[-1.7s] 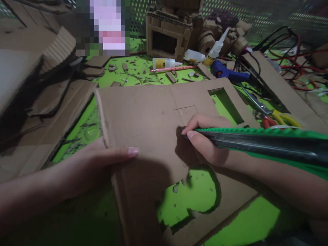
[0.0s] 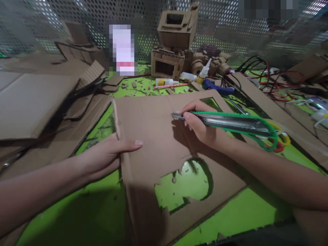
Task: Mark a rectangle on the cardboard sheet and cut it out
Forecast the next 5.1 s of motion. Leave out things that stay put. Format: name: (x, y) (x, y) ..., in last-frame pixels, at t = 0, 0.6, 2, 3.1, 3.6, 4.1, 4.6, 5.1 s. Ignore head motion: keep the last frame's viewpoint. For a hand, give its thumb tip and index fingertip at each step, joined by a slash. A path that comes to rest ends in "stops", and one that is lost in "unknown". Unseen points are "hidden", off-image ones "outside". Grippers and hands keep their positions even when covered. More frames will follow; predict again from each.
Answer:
brown cardboard sheet with cutouts: (181, 141) (181, 142) (182, 141) (176, 133) (170, 142) (185, 139) (174, 143) (178, 142)
green utility knife: (223, 122) (220, 121) (235, 111) (283, 99) (244, 83) (251, 106) (254, 140) (234, 115)
left hand: (149, 144)/(151, 132) (149, 144)/(151, 133) (148, 146)/(148, 135) (134, 93)/(138, 97) (115, 92)/(122, 96) (100, 105)/(103, 90) (117, 128)/(126, 113) (131, 132)/(133, 114)
right hand: (182, 112)/(180, 118) (178, 116)/(180, 120) (187, 119)/(190, 126) (225, 99)/(223, 105) (215, 72)/(213, 75) (231, 97)/(229, 97) (224, 125)/(223, 117) (188, 110)/(181, 115)

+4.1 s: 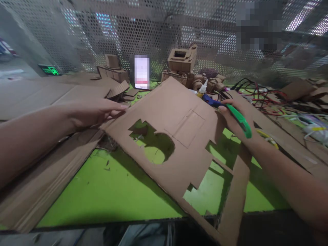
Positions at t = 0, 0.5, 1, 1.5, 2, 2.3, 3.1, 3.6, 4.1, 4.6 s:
brown cardboard sheet with cutouts: (183, 137) (174, 139) (178, 141) (175, 139) stops
green utility knife: (235, 114) (238, 141) (214, 116) (202, 120) (202, 120) (201, 120) (203, 125) (203, 126) (205, 125) (206, 125)
left hand: (126, 107)/(128, 98) (135, 123)/(141, 114) (143, 128)/(144, 117) (144, 126)/(149, 119) stops
right hand: (219, 107)/(219, 108) (215, 128)/(215, 123) (185, 113)/(180, 116) (180, 116)/(176, 120) (180, 116)/(176, 120) (180, 116)/(175, 120) (178, 117)/(174, 123) (175, 118)/(173, 125) unknown

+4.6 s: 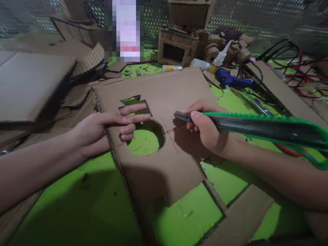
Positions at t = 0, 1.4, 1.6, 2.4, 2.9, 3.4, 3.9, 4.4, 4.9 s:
green utility knife: (241, 124) (241, 123) (238, 120) (242, 119) (245, 119) (242, 110) (241, 107) (256, 112) (250, 113)
left hand: (132, 122)/(145, 108) (131, 123)/(145, 108) (131, 122)/(145, 108) (131, 123)/(145, 109) (132, 122)/(145, 107) (131, 123)/(145, 107) (130, 124)/(145, 109) (127, 126)/(143, 108) (127, 125)/(141, 110)

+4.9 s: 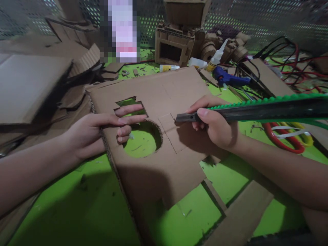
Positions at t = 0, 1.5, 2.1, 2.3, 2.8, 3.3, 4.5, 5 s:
brown cardboard sheet with cutouts: (178, 138) (168, 134) (172, 140) (171, 142) (178, 165) (178, 168) (181, 172) (180, 168)
green utility knife: (246, 111) (286, 123) (259, 145) (270, 144) (261, 161) (258, 168) (284, 184) (288, 176)
left hand: (125, 125)/(139, 110) (131, 85)/(127, 85) (161, 145)/(140, 141) (161, 142)/(141, 141) (170, 177)/(141, 162) (171, 179)/(140, 161) (173, 183)/(133, 166) (169, 181)/(134, 166)
right hand: (192, 109)/(187, 118) (217, 108)/(210, 115) (203, 133)/(196, 139) (198, 139)/(190, 143) (189, 167)/(177, 166) (190, 173)/(178, 174) (194, 198)/(193, 192) (199, 197)/(200, 190)

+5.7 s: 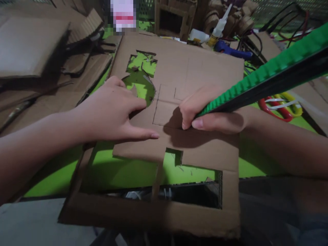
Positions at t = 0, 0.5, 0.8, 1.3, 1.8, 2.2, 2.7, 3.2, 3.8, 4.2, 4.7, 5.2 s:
brown cardboard sheet with cutouts: (170, 126) (168, 125) (167, 125) (163, 121) (160, 119) (159, 118) (162, 118) (168, 125) (172, 127) (170, 126) (166, 122) (166, 123)
green utility knife: (246, 88) (251, 87) (254, 112) (258, 99) (260, 96) (262, 105) (268, 71) (234, 115) (232, 111) (239, 105) (261, 53) (258, 70)
left hand: (160, 133)/(129, 119) (158, 131)/(128, 117) (158, 132)/(129, 117) (155, 125)/(124, 113) (150, 128)/(116, 108) (147, 132)/(119, 111) (153, 127)/(125, 113) (158, 135)/(130, 119) (160, 135)/(134, 122) (158, 135)/(130, 120) (151, 130)/(127, 117) (152, 132)/(127, 119)
right hand: (186, 124)/(198, 131) (190, 127)/(204, 130) (185, 137)/(202, 138) (190, 132)/(203, 136) (195, 128)/(208, 133) (191, 133)/(205, 137) (216, 92)/(214, 104) (177, 130)/(166, 127) (166, 131)/(165, 135) (181, 130)/(190, 135) (216, 67)/(213, 75) (190, 85)/(184, 90)

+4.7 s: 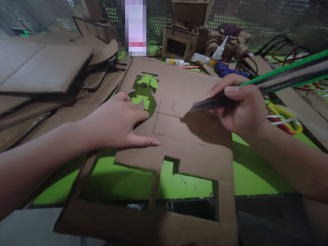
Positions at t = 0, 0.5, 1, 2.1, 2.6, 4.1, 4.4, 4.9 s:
brown cardboard sheet with cutouts: (171, 135) (171, 136) (170, 136) (137, 120) (148, 129) (153, 134) stops
green utility knife: (251, 86) (250, 99) (249, 97) (258, 91) (239, 95) (211, 97) (207, 101) (210, 101)
left hand: (156, 141)/(135, 129) (158, 144)/(135, 131) (158, 144)/(135, 130) (155, 98)/(134, 95) (164, 120)/(146, 108) (175, 122)/(157, 112) (176, 120)/(156, 112) (176, 120)/(156, 113)
right hand: (216, 92)/(213, 99) (194, 107)/(188, 109) (189, 110)/(184, 112) (217, 85)/(207, 91) (196, 88)/(190, 92) (178, 93)/(178, 101) (171, 96)/(176, 106) (173, 95)/(178, 106)

